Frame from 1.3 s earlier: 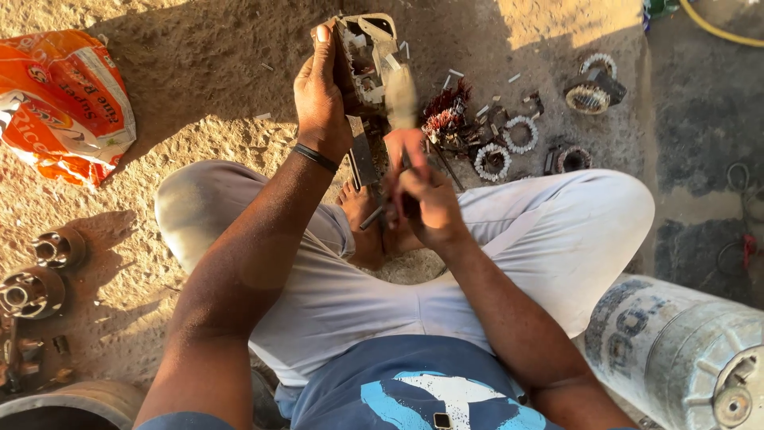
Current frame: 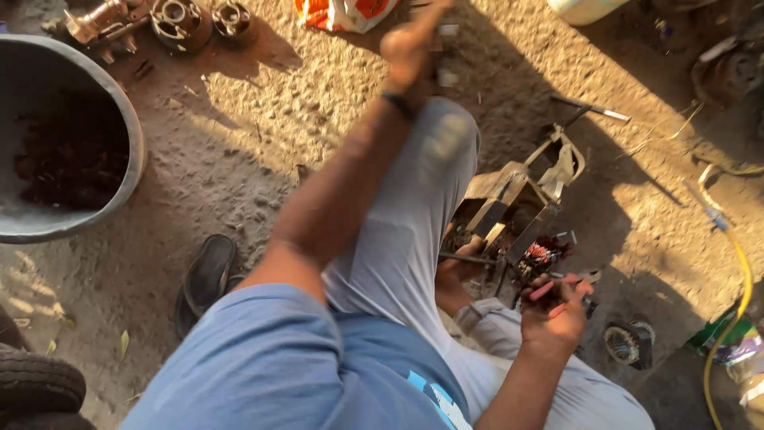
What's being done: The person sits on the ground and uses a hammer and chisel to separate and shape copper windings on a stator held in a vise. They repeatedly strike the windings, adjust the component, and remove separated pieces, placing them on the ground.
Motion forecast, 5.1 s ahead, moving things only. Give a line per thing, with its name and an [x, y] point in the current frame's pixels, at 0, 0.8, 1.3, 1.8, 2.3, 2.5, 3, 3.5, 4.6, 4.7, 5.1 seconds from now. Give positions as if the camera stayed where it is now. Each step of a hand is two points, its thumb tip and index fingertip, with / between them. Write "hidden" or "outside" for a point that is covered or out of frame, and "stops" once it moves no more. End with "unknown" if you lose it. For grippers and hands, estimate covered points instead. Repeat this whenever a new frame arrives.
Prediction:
red-handled pliers: [565, 289] [568, 302] [496, 282] [435, 270] [455, 259] [487, 236] stops
square stator with white slot insulation: [442, 54] [259, 99] stops
white toothed plastic ring: hidden hidden [558, 357] [558, 357] hidden hidden hidden hidden [506, 357] [508, 353] [517, 341]
left hand: [436, 8]/[441, 22] [339, 54]/[334, 51] [506, 193]/[520, 174] [523, 223]/[531, 210] [542, 202]/[546, 201] [555, 207]/[558, 201] [536, 216]/[530, 204] [517, 209]/[526, 195] [476, 201]/[487, 183] [474, 200]/[487, 182] [485, 205]/[498, 187]
right hand: [567, 285]/[569, 277] [554, 305]/[546, 297] [476, 300]/[473, 312] [431, 301]/[439, 300] [432, 291]/[435, 290] [465, 274]/[469, 265] [587, 310]/[597, 301] [552, 304]/[556, 304] [518, 365]/[528, 391] [523, 356]/[533, 377] [553, 369]/[567, 382]

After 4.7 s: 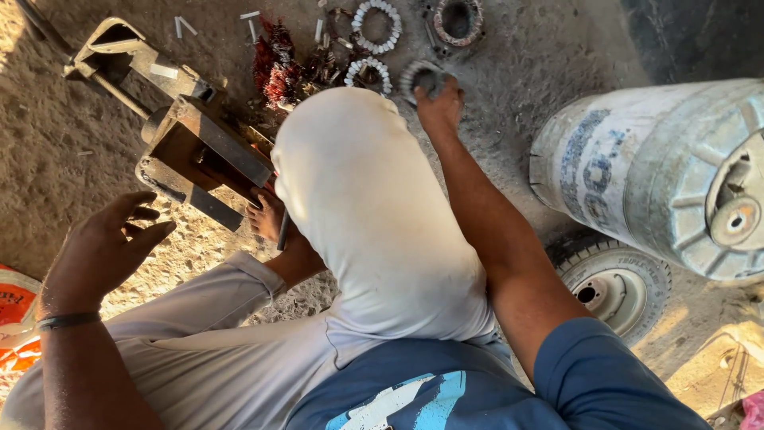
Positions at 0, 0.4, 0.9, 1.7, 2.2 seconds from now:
dark stator with copper windings: [457, 21] [456, 12] hidden hidden outside
white toothed plastic ring: [424, 82] [409, 67] stops
left hand: [171, 227]/[150, 198] [167, 226]/[147, 194] [173, 218]/[152, 191] [181, 192]/[161, 148] [193, 168]/[147, 118]
right hand: [415, 84]/[445, 66] [433, 41]/[452, 20] [427, 154]/[440, 151] [449, 132]/[466, 132] outside

